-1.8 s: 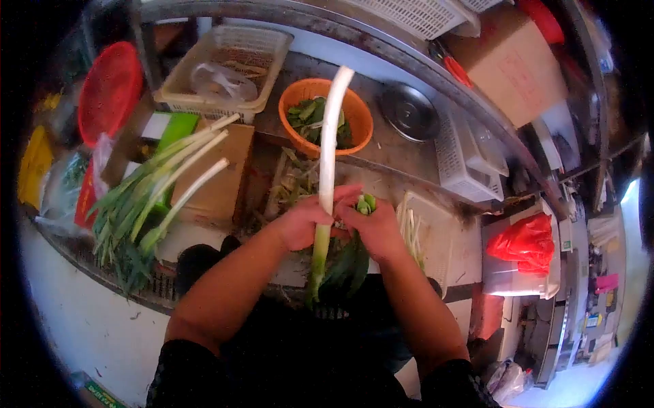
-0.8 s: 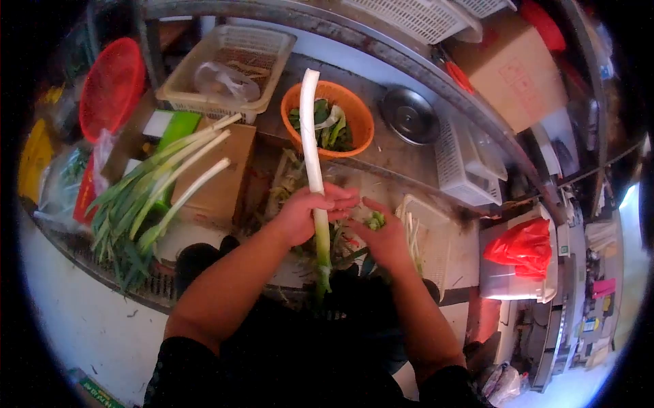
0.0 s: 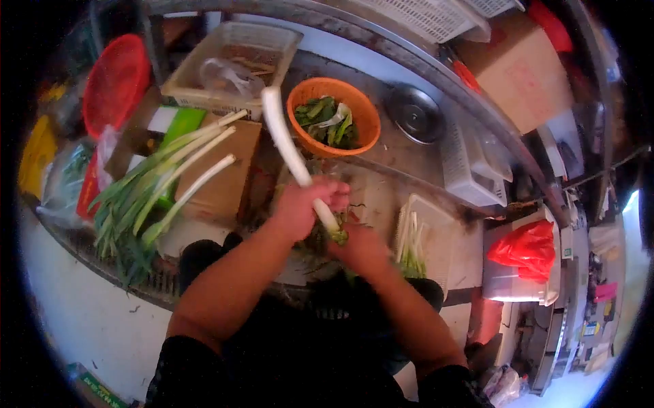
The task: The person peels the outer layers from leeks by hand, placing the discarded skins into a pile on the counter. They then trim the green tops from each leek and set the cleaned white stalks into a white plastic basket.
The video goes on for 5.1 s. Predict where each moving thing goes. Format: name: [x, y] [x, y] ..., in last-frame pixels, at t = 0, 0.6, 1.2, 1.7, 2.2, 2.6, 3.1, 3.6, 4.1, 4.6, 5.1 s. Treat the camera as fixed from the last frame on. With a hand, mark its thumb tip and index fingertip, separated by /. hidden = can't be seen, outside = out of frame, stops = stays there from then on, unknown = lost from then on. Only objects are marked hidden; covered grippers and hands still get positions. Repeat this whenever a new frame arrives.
trimmed leek with long white stalk: [298, 171] [412, 221] [454, 252] hidden hidden hidden hidden hidden hidden hidden hidden
bunch of green leek tops: [450, 254] [487, 261] [460, 302] [444, 220] [372, 198] [372, 205] [375, 231] [371, 226] [375, 214] [382, 225] [371, 217]
left hand: [330, 185]/[331, 187] [251, 129]/[250, 151] [307, 246]/[298, 233] [351, 244]/[352, 202] [361, 215]/[354, 175] [364, 227]/[367, 186] [356, 247]/[352, 236] [348, 255]/[341, 242] [362, 235]/[365, 201] [364, 271]/[350, 265] [363, 242]/[368, 195]
right hand: [331, 248]/[345, 234] [438, 243]/[442, 237] [453, 273]/[462, 268] [454, 198]/[460, 191] [358, 184]/[369, 180] [345, 198]/[359, 185] [384, 181]/[388, 196] [368, 207]/[380, 204] [362, 206]/[367, 198] [374, 222]/[369, 215] [350, 226]/[359, 209]

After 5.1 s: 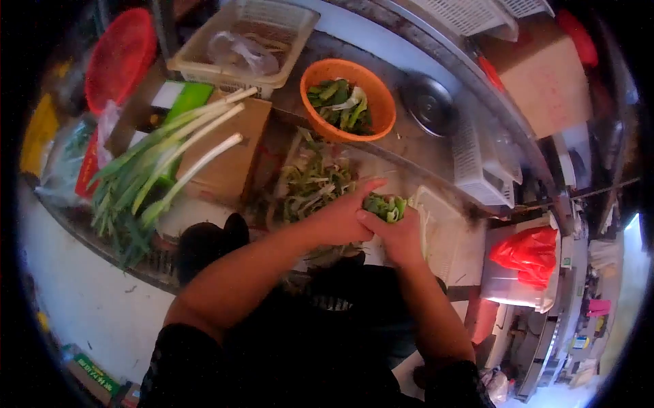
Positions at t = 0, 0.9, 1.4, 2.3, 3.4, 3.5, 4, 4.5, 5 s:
bunch of green leek tops: [384, 209] [426, 231] [398, 206] [332, 103] hidden hidden hidden hidden hidden
long thick leek: [181, 184] [181, 184] [181, 184] [186, 194] [414, 198] [414, 198] [419, 201] [424, 210] [427, 209]
left hand: [375, 237]/[384, 186] [372, 257]/[371, 243] [348, 250]/[355, 225] [228, 165]/[220, 155] [376, 258]/[372, 238] [373, 252]/[368, 235] [371, 254]/[368, 230] [373, 255]/[370, 238] [372, 259]/[371, 234]
right hand: [363, 218]/[373, 201] [441, 210]/[431, 206] [410, 188]/[400, 188] [381, 226]/[376, 226] [378, 244]/[389, 242] [383, 239]/[395, 234] [397, 233]/[404, 213] [433, 217]/[443, 208] [391, 246]/[398, 243]

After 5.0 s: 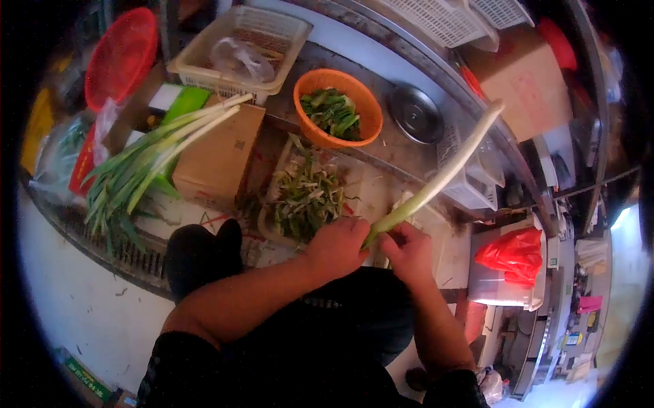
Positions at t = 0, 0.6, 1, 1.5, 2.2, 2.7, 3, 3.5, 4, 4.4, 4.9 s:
long thick leek: [414, 203] [408, 197] [410, 202] [415, 206] [341, 118] [360, 131] [395, 166] [395, 174] [394, 178] [385, 171] [387, 165]
outer leek skin with wilted leaf: hidden hidden hidden [417, 246] [548, 235] hidden hidden hidden hidden hidden hidden
left hand: [365, 251]/[363, 227] [370, 247]/[363, 232] [367, 255]/[366, 239] [365, 255]/[360, 243] [327, 168]/[314, 159] [332, 183]/[336, 167] [352, 218]/[360, 189] [357, 227]/[359, 196] [359, 229]/[359, 198] [359, 214]/[350, 198] [362, 211]/[358, 201]
right hand: [383, 236]/[389, 235] [374, 237]/[384, 231] [378, 243]/[382, 239] [425, 222]/[426, 224] [557, 236]/[550, 230] [375, 216]/[381, 202] [369, 208]/[381, 179] [377, 210]/[380, 187] [386, 206]/[396, 192] [477, 182]/[477, 182] [433, 206]/[437, 196]

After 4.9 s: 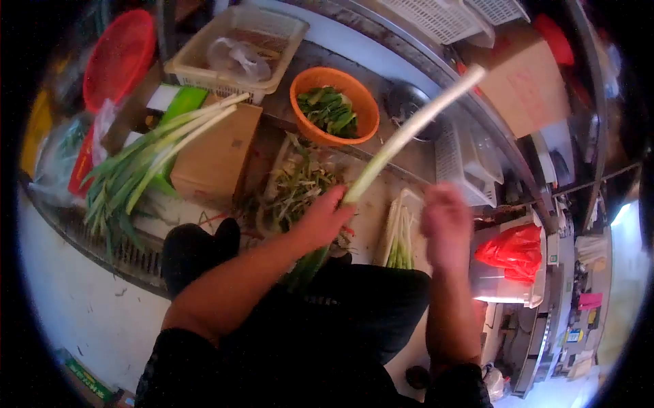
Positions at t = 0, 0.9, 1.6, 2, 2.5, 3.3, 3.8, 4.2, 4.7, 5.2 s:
long thick leek: [380, 160] [385, 172] [371, 168] [384, 165] [414, 194] [414, 200] [416, 215] [375, 165] [331, 130] [383, 163]
thin white strip of leek skin: hidden hidden [573, 220] hidden hidden [493, 212] [478, 201] [449, 180] [453, 168] [404, 195]
left hand: [357, 207]/[353, 197] [358, 221]/[351, 207] [347, 213]/[338, 203] [358, 221]/[359, 216] [358, 237]/[352, 229] [349, 233]/[340, 224] [353, 248]/[351, 233] [361, 232]/[351, 230] [321, 173]/[334, 192] [350, 205]/[351, 220]
right hand: [427, 201]/[431, 191] [393, 213]/[398, 212] [596, 254]/[587, 249] [543, 194]/[537, 189] [515, 159]/[507, 161] [523, 186]/[513, 198] [519, 173]/[511, 178] [496, 174]/[490, 174] [523, 193]/[515, 188] [385, 190]/[390, 178]

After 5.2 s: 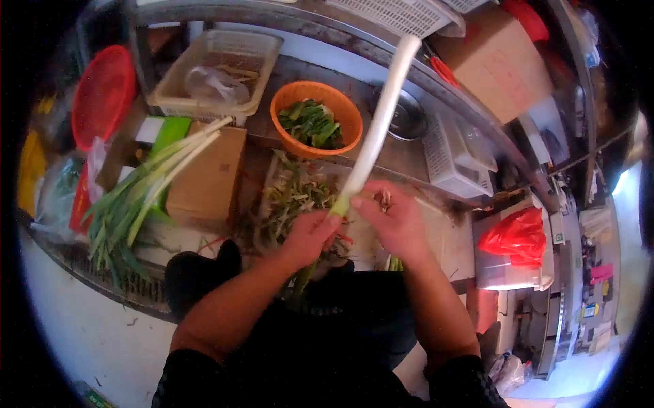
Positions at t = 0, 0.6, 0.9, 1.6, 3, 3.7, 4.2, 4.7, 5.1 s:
long thick leek: [361, 171] [360, 182] [360, 184] [296, 150] [290, 161] [269, 153] [265, 161] [276, 161] [271, 161]
thin white strip of leek skin: [384, 201] [384, 204] [378, 208] [360, 204] hidden hidden hidden hidden hidden
left hand: [335, 217]/[339, 231] [347, 225]/[344, 220] [346, 232]/[343, 223] [284, 166]/[303, 189] [301, 169]/[299, 168] [289, 158]/[283, 170] [260, 142]/[268, 142] [292, 164]/[294, 163] [287, 164]/[287, 166]
right hand: [364, 199]/[368, 186] [367, 201]/[376, 197] [367, 205]/[373, 210] [373, 175]/[375, 178] [305, 221]/[307, 206] [323, 230]/[317, 221] [296, 240]/[302, 219] [298, 218]/[298, 206] [294, 225]/[302, 214]

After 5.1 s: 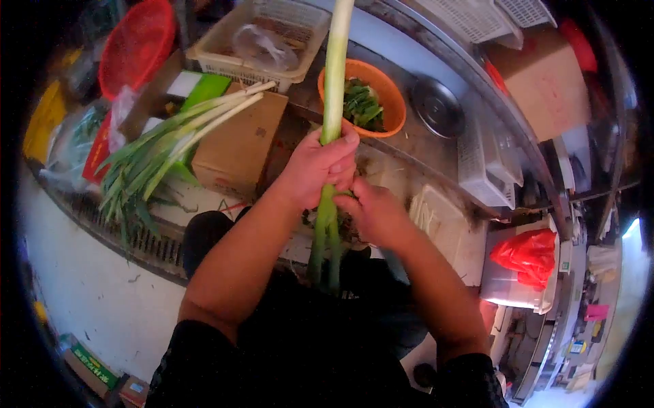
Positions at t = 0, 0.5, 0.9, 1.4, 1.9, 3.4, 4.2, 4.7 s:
long thick leek: [331, 131] [287, 119] [281, 121] [225, 93] [327, 105] hidden hidden hidden
bunch of green leek tops: hidden [339, 256] [333, 260] [341, 259] [385, 192] [428, 196] [400, 229] [412, 224]
left hand: [354, 137]/[351, 139] [302, 101]/[302, 110] [280, 95]/[286, 106] [230, 81]/[238, 90] [350, 140]/[365, 138] [405, 226]/[400, 184] [397, 232]/[400, 215] [398, 250]/[394, 235]
right hand: [341, 202]/[349, 192] [324, 210]/[330, 200] [310, 232]/[315, 235] [323, 257]/[320, 248] [364, 204]/[378, 183] [438, 178]/[442, 174] [371, 222]/[384, 218] [437, 182]/[434, 210]

